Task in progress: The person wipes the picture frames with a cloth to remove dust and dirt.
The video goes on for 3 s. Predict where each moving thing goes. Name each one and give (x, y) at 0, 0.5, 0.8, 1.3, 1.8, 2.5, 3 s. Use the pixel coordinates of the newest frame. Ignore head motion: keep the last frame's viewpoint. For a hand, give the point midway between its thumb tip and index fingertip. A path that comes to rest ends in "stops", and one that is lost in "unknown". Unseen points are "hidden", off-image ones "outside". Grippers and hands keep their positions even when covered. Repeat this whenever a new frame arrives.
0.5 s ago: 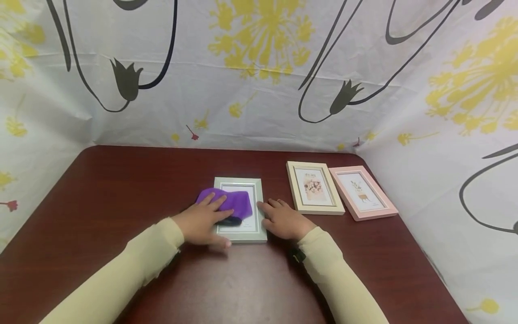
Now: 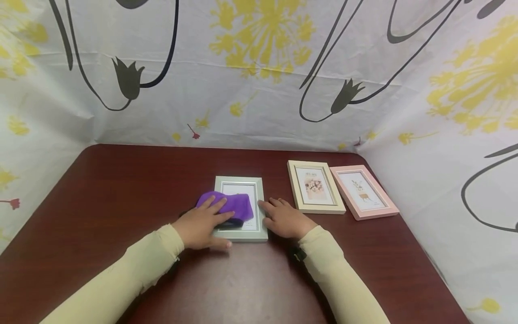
purple cleaning cloth: (227, 208) (227, 186) (226, 203) (227, 208) (229, 193) (242, 253) (237, 264)
left hand: (237, 229) (239, 204) (236, 225) (237, 226) (235, 206) (245, 265) (248, 292)

